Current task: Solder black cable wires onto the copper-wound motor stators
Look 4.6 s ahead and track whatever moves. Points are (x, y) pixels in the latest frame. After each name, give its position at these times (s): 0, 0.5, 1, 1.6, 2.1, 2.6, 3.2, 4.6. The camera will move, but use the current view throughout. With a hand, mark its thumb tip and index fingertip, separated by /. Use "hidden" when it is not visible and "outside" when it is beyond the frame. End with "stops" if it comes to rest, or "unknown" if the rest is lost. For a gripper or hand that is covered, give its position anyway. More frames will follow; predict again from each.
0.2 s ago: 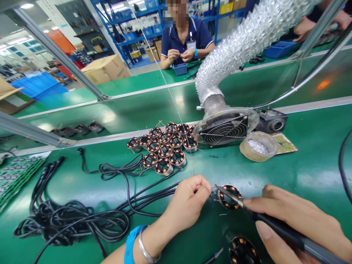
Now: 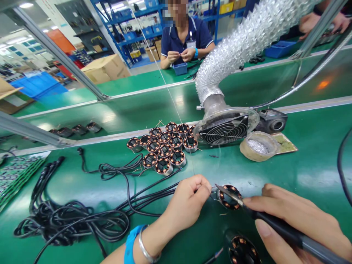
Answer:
soldering iron: (281, 228) (266, 200) (244, 207) (244, 202) (273, 216) (290, 219) (285, 243) (249, 212)
thin silver solder wire: (171, 95) (169, 95) (154, 93) (154, 90) (150, 89) (155, 94) (157, 97) (155, 91)
left hand: (208, 186)/(208, 195) (209, 187)/(208, 197) (212, 192)/(209, 203) (210, 190)/(207, 199) (209, 187)/(206, 202) (210, 188)/(207, 202) (212, 189)/(208, 204) (215, 193)/(211, 213)
right hand: (262, 215)/(247, 207) (247, 196)/(237, 182) (228, 196)/(216, 196) (228, 195)/(221, 187) (253, 205)/(237, 191) (264, 210)/(256, 206) (264, 225)/(251, 221) (231, 207)/(222, 205)

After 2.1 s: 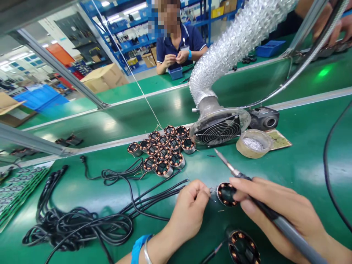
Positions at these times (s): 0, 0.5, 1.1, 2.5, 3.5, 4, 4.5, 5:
soldering iron: (264, 208) (279, 210) (275, 232) (244, 206) (241, 211) (247, 210) (271, 218) (293, 233)
thin silver solder wire: (145, 97) (150, 101) (153, 104) (150, 99) (147, 95) (148, 96) (147, 99) (148, 101)
left hand: (207, 186)/(205, 200) (208, 187)/(206, 201) (210, 187)/(207, 202) (212, 191)/(209, 211) (217, 192)/(211, 209) (214, 190)/(209, 204) (213, 191)/(211, 208) (213, 192)/(211, 208)
right hand: (246, 199)/(230, 186) (257, 204)/(249, 200) (257, 217)/(245, 214) (228, 203)/(219, 201) (228, 206)/(215, 204) (231, 203)/(227, 201) (253, 211)/(242, 196) (272, 222)/(259, 212)

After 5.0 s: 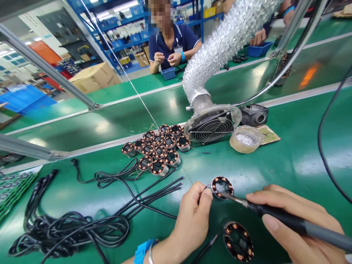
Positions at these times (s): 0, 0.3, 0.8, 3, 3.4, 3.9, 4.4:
soldering iron: (281, 219) (280, 224) (286, 232) (298, 179) (285, 189) (234, 194) (235, 190)
bundled black power cable: (81, 232) (82, 232) (82, 233) (84, 228) (84, 228) (88, 229) (93, 224)
left hand: (208, 188)/(207, 203) (208, 187)/(207, 204) (209, 188)/(207, 205) (208, 189)/(205, 206) (208, 189)/(205, 205) (209, 187)/(208, 202) (217, 192)/(210, 201)
right hand: (262, 211)/(250, 203) (261, 217)/(248, 212) (271, 223)/(254, 213) (274, 168)/(271, 158) (267, 174)/(259, 165) (224, 189)/(216, 190) (225, 189)/(217, 189)

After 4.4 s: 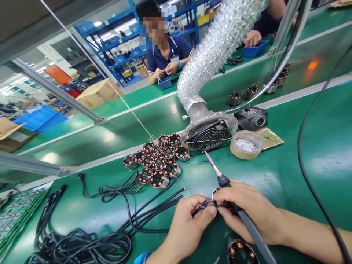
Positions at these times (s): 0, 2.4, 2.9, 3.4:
bundled black power cable: (91, 248) outside outside (48, 110)
left hand: (218, 206)/(212, 216) outside/(87, 246) outside (43, 119)/(43, 114)

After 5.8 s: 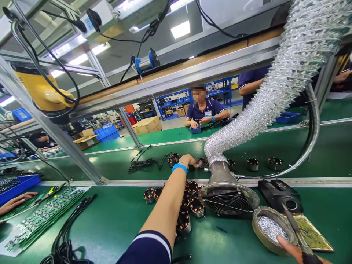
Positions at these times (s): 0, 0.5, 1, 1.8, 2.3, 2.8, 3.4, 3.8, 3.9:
copper-wound motor stator: (201, 163) (191, 165) (191, 197) outside outside outside outside outside outside
copper-wound motor stator: hidden hidden (181, 186) (218, 258) stops
left hand: (196, 162)/(193, 160) (191, 163)/(188, 161) (183, 192)/(180, 192) outside outside outside outside outside outside

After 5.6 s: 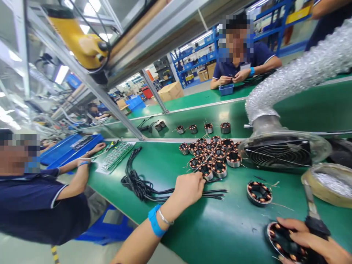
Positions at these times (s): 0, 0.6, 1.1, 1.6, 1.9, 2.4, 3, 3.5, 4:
soldering iron: hidden hidden (325, 243) (308, 230) (300, 222) (278, 225) (298, 227) (344, 246) outside
copper-wound motor stator: hidden hidden (286, 238) (291, 240) (288, 232) (272, 241) (280, 236) (283, 231) (283, 231)
bundled black power cable: (140, 187) (126, 179) (163, 179) (165, 178) (166, 175) stops
thin silver solder wire: (208, 87) (208, 87) (208, 87) (208, 87) (246, 84) (235, 84) (224, 89) (222, 104) (223, 104)
left hand: (204, 182)/(203, 184) (83, 130)/(92, 140) (229, 218)/(224, 220) (265, 220)/(258, 235) (260, 216)/(255, 222) (254, 204)/(245, 216) (259, 216)/(252, 223) (255, 207)/(248, 214) (254, 209)/(250, 217)

